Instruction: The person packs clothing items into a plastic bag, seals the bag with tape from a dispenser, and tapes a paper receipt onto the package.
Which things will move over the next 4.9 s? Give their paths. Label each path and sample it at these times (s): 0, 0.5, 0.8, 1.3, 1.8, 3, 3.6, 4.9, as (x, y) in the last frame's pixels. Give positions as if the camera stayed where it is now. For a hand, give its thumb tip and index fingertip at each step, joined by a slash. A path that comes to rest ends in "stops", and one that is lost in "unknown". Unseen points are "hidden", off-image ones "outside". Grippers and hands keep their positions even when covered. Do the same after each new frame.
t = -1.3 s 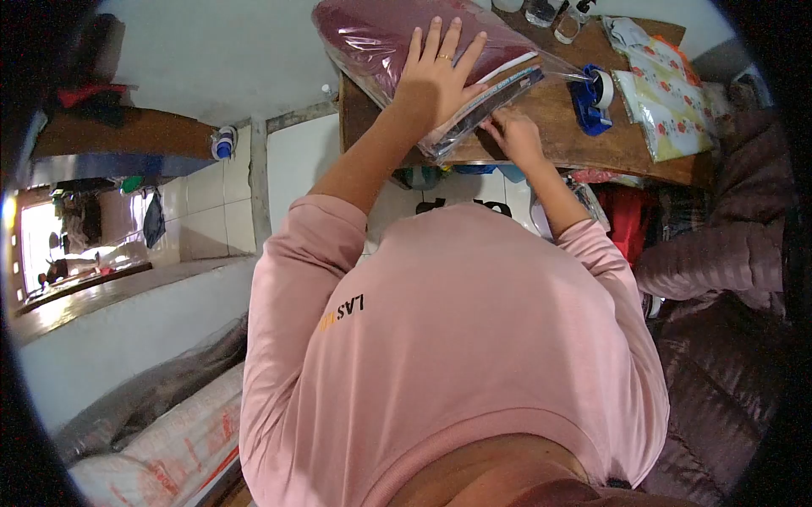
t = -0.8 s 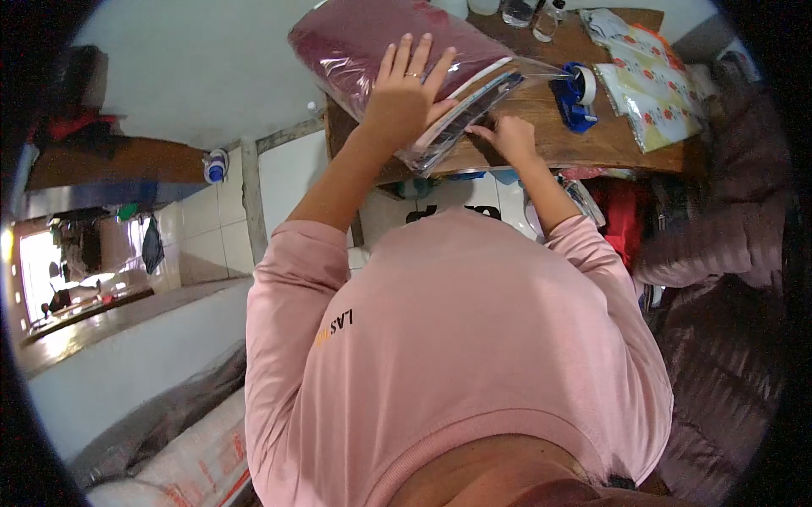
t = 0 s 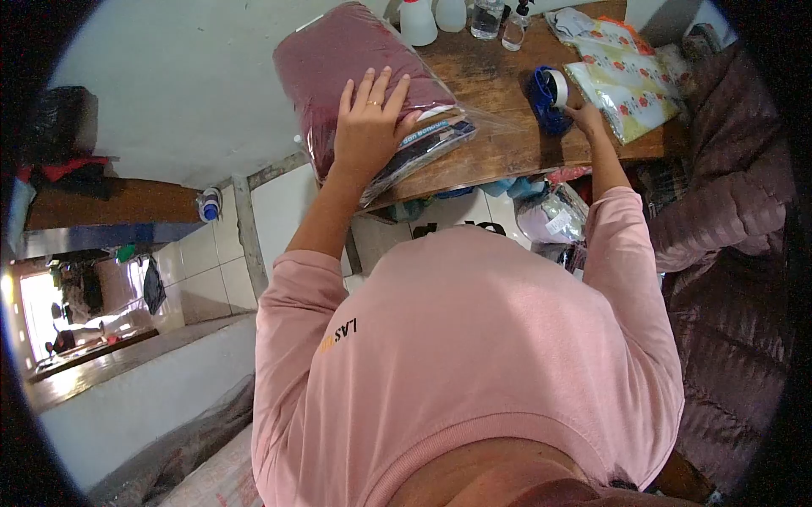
strip of clear tape: hidden (568, 121) (569, 131) (573, 144) (493, 140) (483, 182) (474, 184) hidden
left hand: (417, 112)/(407, 76) (414, 115)/(408, 80) (407, 115)/(406, 80) (383, 140)/(379, 102) (452, 174)/(444, 150) (464, 165)/(471, 168) (465, 165)/(471, 160) (318, 164)/(341, 157)
right hand: (564, 105)/(573, 110) (570, 114)/(569, 119) (582, 137)/(576, 143) (573, 143)/(579, 152) (487, 147)/(499, 119) (512, 168)/(505, 182) (480, 187)/(478, 200) (411, 170)/(409, 181)

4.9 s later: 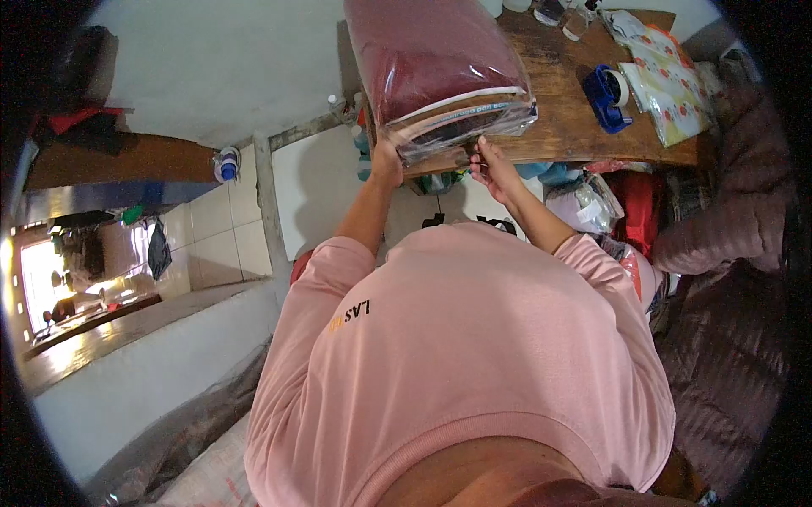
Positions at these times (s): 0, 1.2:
left hand: (384, 118)/(405, 116) (317, 126)/(333, 126)
right hand: (482, 138)/(477, 149) (614, 115)/(627, 118)

